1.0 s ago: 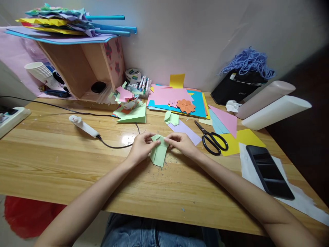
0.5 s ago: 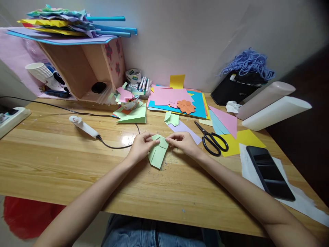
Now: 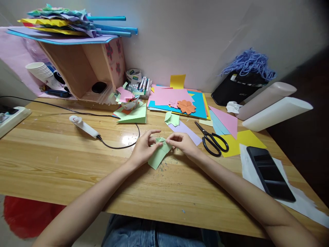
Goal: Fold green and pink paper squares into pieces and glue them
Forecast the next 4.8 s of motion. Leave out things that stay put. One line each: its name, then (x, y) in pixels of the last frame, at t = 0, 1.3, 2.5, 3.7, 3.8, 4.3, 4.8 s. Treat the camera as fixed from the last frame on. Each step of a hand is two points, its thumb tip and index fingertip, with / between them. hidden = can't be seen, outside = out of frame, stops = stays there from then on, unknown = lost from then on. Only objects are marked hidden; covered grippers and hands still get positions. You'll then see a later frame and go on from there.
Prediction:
small folded green origami piece: (159, 153) (159, 133) (157, 141) (161, 146) (161, 146) (161, 147) (161, 152)
left hand: (163, 144)/(161, 132) (156, 133)/(155, 135) (159, 138)/(159, 137) (162, 144)/(162, 146) (161, 144)/(162, 146) (163, 143)/(162, 146) (163, 147)/(160, 152)
right hand: (166, 141)/(167, 143) (167, 138)/(164, 135) (168, 142)/(160, 132) (166, 142)/(163, 141) (166, 142)/(163, 141) (166, 141)/(165, 142) (165, 143)/(167, 145)

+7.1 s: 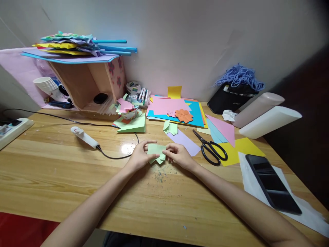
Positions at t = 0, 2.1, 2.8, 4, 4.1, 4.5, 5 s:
small folded green origami piece: (157, 152) (168, 127) stops
green paper square: (134, 124) (134, 128) (134, 132) (142, 127) (143, 128) (147, 132) (147, 127)
left hand: (161, 156)/(156, 143) (124, 129)/(126, 125) (130, 132)/(123, 130) (125, 124)/(129, 129) (123, 123)/(130, 130) (131, 127)/(134, 137) (132, 127)/(139, 131)
right hand: (164, 151)/(165, 154) (141, 172)/(129, 163) (138, 123)/(133, 117) (149, 117)/(154, 119) (151, 118)/(156, 120) (154, 119)/(155, 121) (155, 114)/(154, 116)

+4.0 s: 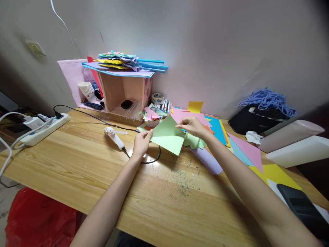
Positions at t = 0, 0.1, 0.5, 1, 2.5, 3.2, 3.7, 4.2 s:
green paper square: (169, 135) (169, 136) (174, 140) (175, 136) (185, 159) (185, 162) (188, 164) (190, 156)
left hand: (154, 130)/(155, 135) (153, 129)/(157, 136) (161, 133)/(160, 144) (162, 134)/(165, 138) (178, 156)/(178, 152) (181, 159)/(177, 153) (183, 164)/(180, 158) (180, 147)/(184, 150)
right hand: (175, 127)/(179, 129) (178, 128)/(181, 131) (181, 129)/(180, 132) (183, 125)/(181, 127) (206, 162)/(207, 157) (197, 170)/(192, 167) (196, 172)/(191, 170) (198, 159)/(200, 169)

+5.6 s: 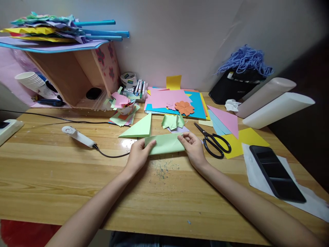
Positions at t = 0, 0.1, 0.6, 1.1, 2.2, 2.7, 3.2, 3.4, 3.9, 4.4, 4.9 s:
green paper square: (166, 143) (165, 144) (165, 144) (163, 150) (164, 150) (163, 150) (163, 150) (163, 150) (163, 152) (167, 145) (163, 160)
left hand: (156, 141)/(153, 150) (155, 141)/(152, 150) (155, 141)/(150, 150) (154, 145)/(153, 147) (156, 144)/(154, 151) (157, 144)/(153, 151) (157, 144)/(153, 152) (156, 144)/(153, 152) (157, 144)/(152, 153) (164, 148)/(162, 151) (158, 148)/(158, 147)
right hand: (179, 137)/(181, 138) (179, 137)/(182, 138) (178, 138)/(179, 137) (175, 141)/(177, 141) (166, 150)/(165, 154) (172, 142)/(171, 149) (178, 137)/(173, 149) (169, 148)/(168, 151) (176, 139)/(175, 152) (173, 142)/(171, 146) (167, 151)/(167, 153)

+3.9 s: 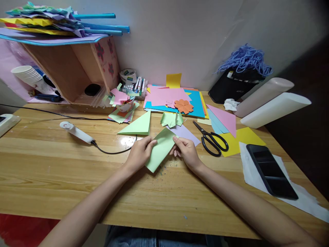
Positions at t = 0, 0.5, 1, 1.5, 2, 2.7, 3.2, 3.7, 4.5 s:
green paper square: (161, 149) (165, 142) (161, 157) (162, 159) (164, 156) (159, 163) (165, 151) (167, 145) (158, 139)
left hand: (156, 141)/(151, 150) (162, 145)/(160, 148) (156, 145)/(157, 144) (162, 148)/(159, 157) (161, 146)/(154, 156) (160, 147)/(161, 152) (151, 147)/(150, 150) (160, 155)/(160, 133) (147, 132)/(147, 137)
right hand: (175, 137)/(174, 150) (171, 139)/(170, 144) (165, 148)/(165, 151) (165, 148)/(164, 147) (172, 139)/(172, 140) (166, 147)/(168, 149) (175, 136)/(176, 139) (178, 133)/(179, 135) (174, 139)/(177, 127)

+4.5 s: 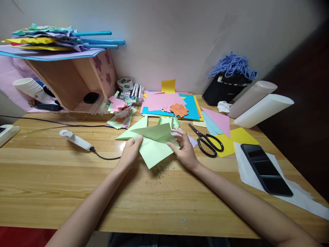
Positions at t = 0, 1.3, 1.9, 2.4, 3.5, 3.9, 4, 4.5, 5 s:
green paper square: (155, 143) (155, 148) (158, 139) (158, 139) (158, 154) stops
left hand: (144, 137)/(145, 142) (148, 141)/(150, 143) (151, 149)/(156, 142) (157, 149)/(153, 137) (156, 148)/(154, 152) (155, 148)/(155, 156) (156, 148)/(155, 157) (156, 148)/(150, 158) (157, 149)/(150, 158)
right hand: (170, 143)/(173, 131) (168, 153)/(165, 151) (169, 144)/(170, 147) (168, 144)/(172, 149) (162, 156)/(161, 153) (163, 150)/(163, 151) (164, 150)/(165, 152) (168, 142)/(168, 146) (170, 141)/(173, 135)

